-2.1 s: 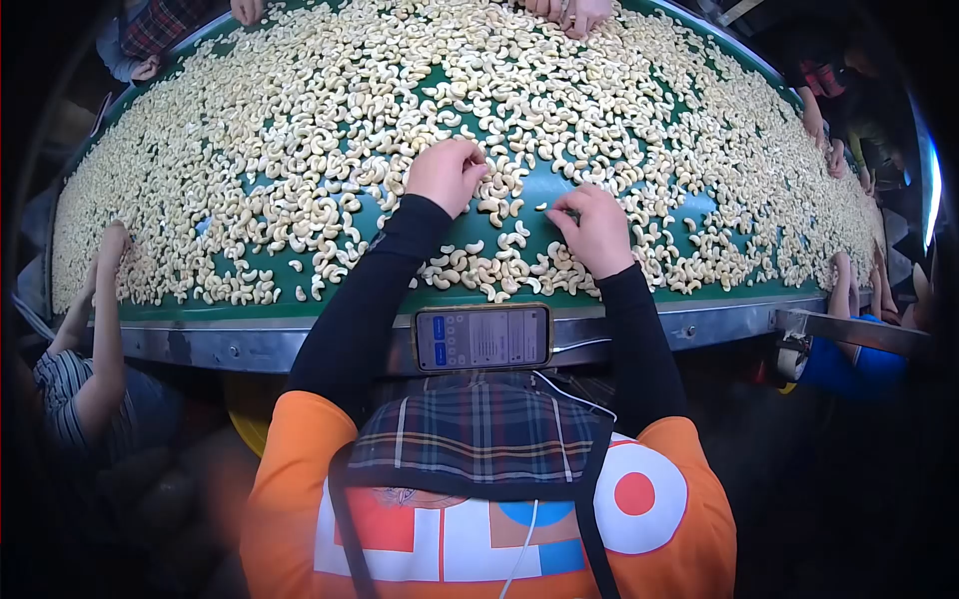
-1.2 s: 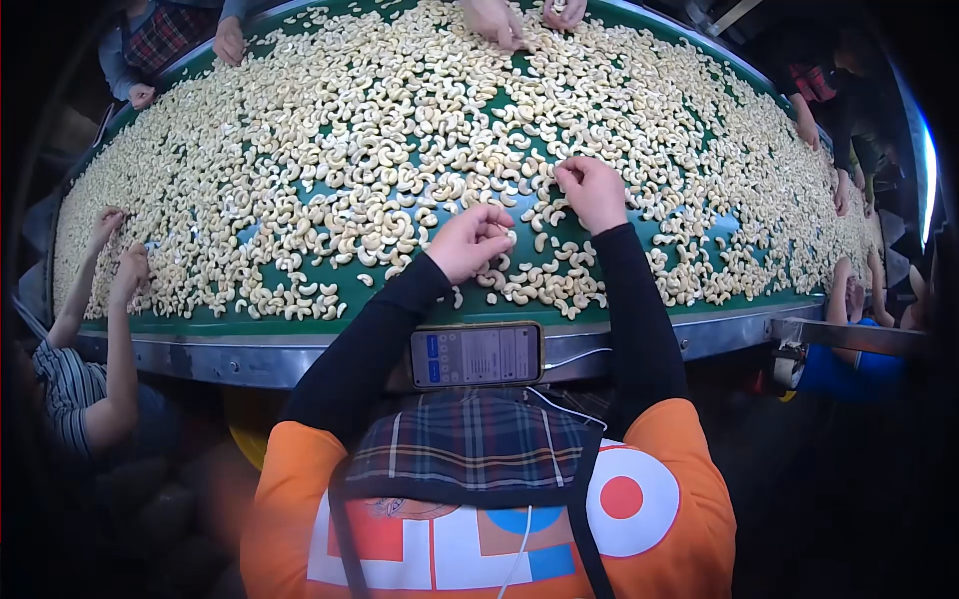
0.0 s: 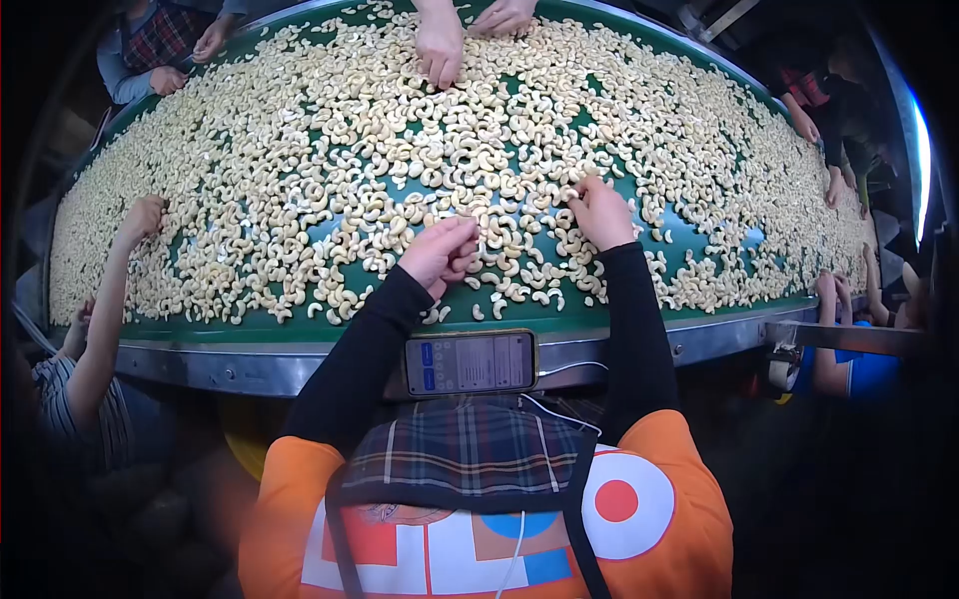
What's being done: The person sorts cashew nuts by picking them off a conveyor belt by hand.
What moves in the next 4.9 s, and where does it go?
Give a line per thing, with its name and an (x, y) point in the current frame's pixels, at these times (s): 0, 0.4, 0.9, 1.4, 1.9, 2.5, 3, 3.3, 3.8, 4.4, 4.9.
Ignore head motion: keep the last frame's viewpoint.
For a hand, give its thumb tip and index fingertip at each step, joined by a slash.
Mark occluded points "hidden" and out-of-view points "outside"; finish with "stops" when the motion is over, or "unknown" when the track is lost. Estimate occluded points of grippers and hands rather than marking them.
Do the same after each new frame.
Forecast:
left hand: (465, 224)/(470, 234) (410, 256)/(419, 266) (354, 266)/(350, 244) (301, 272)/(308, 277) (255, 278)/(263, 285) (210, 288)/(215, 293) (61, 391)/(61, 402) (88, 329)/(88, 331) (50, 372)/(49, 378) unknown
right hand: (575, 194)/(584, 195) (531, 196)/(536, 194) (442, 207)/(449, 201) (469, 194)/(467, 198) (412, 215)/(415, 217) (382, 255)/(392, 259) (350, 261)/(354, 264) (363, 263)/(371, 261) (237, 217)/(247, 213) (214, 280)/(218, 281) (124, 280)/(124, 275)

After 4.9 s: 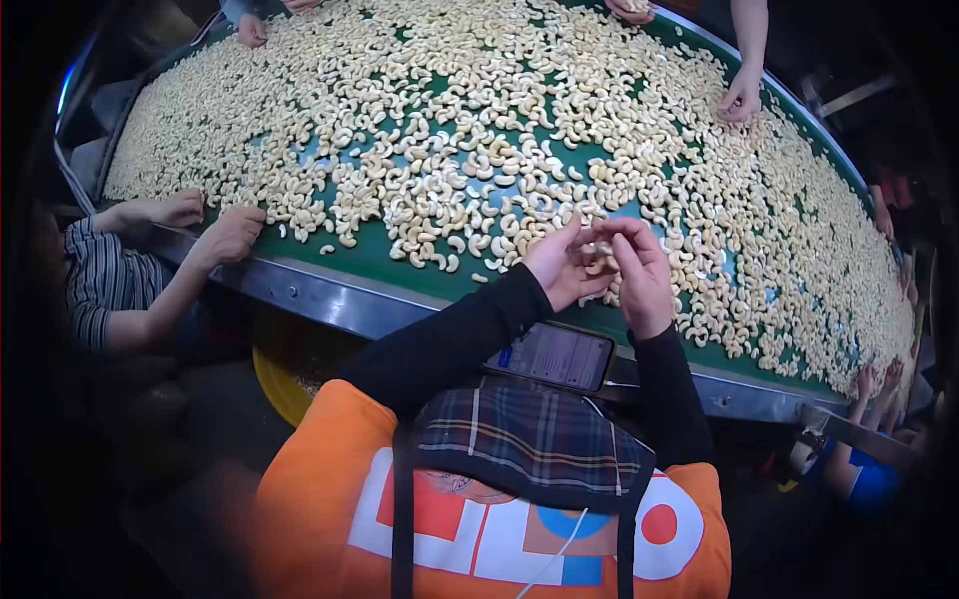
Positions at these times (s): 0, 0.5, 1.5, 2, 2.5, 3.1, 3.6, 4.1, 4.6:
handful of cashew nuts: (595, 258) (261, 325) hidden hidden hidden hidden hidden hidden hidden
handful of cashew nuts: hidden hidden hidden hidden hidden hidden hidden (255, 202) (231, 196)
left hand: (590, 223)/(610, 240) (270, 329)/(279, 314) (411, 180)/(406, 178) (356, 177)/(351, 179) (314, 192)/(317, 200) (317, 172)/(316, 173) (330, 167)/(329, 163) (267, 180)/(271, 193) (234, 159)/(247, 154)
right hand: (618, 239)/(608, 227) (588, 250)/(591, 238) (425, 238)/(438, 215) (423, 215)/(431, 206) (343, 273)/(346, 241) (328, 183)/(336, 178) (340, 147)/(349, 145) (295, 220)/(304, 212) (282, 161)/(287, 146)

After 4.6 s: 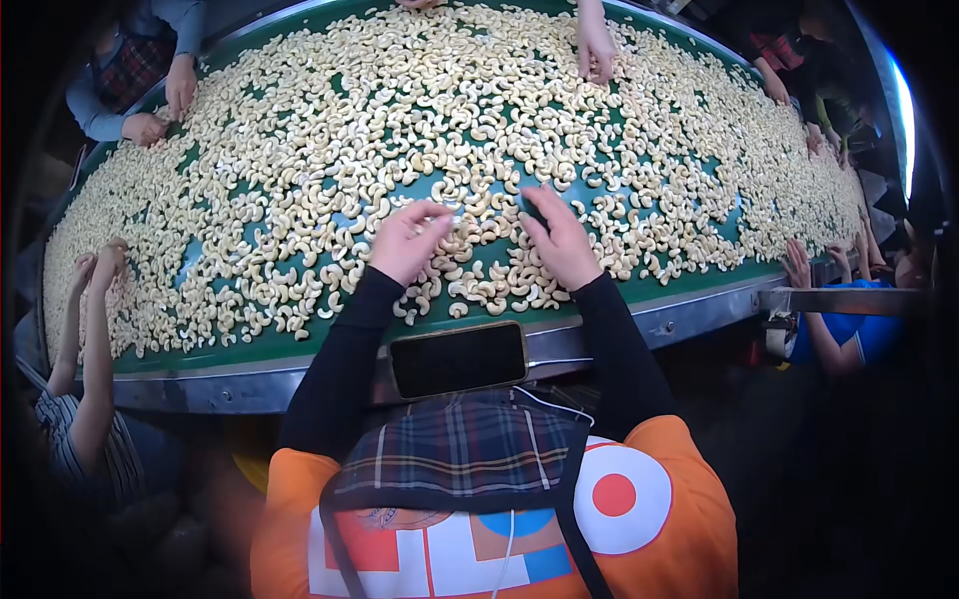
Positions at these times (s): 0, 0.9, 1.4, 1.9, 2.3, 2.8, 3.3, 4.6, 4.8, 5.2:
handful of cashew nuts: (448, 271) (345, 280) (259, 296) (166, 317) (162, 311) (159, 305) (156, 300) hidden hidden hidden
left hand: (447, 216)/(451, 207) (340, 233)/(359, 232) (309, 281)/(316, 271) (181, 304)/(187, 296) (70, 378)/(62, 362) unknown
right hand: (533, 208)/(537, 189) (361, 234)/(365, 208) (375, 186)/(382, 175) (317, 184)/(323, 177) (305, 183)/(316, 180) (298, 182)/(304, 177) (270, 178)/(279, 175) (171, 216)/(178, 214) (177, 213)/(184, 208) (164, 236)/(170, 231)

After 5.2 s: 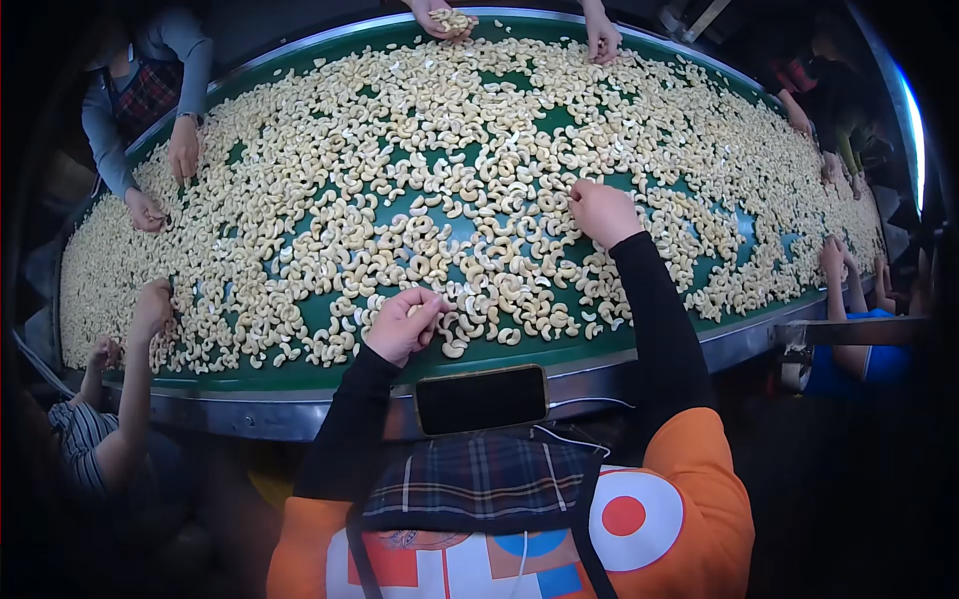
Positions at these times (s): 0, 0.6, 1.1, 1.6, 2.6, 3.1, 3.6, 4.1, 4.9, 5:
handful of cashew nuts: hidden (368, 333) (316, 345) hidden hidden hidden hidden (189, 324) (161, 348) (158, 343)
single cashew nut: hidden hidden hidden hidden hidden hidden hidden hidden (191, 339) (157, 332)
left hand: (437, 299)/(444, 310) (367, 307)/(374, 322) (315, 317)/(324, 330) (331, 258)/(326, 254) (241, 328)/(246, 332) (223, 266)/(221, 264) (205, 275)/(212, 281) (193, 309)/(198, 317) (158, 326)/(167, 335) (155, 325)/(162, 333)
right hand: (573, 192)/(580, 191) (566, 231)/(571, 226) (529, 240)/(539, 236) (393, 258)/(398, 275) (272, 296)/(273, 307) (249, 322)/(259, 318) (248, 279)/(259, 278) (210, 294)/(215, 295) (183, 343)/(192, 343) (151, 335)/(158, 334)

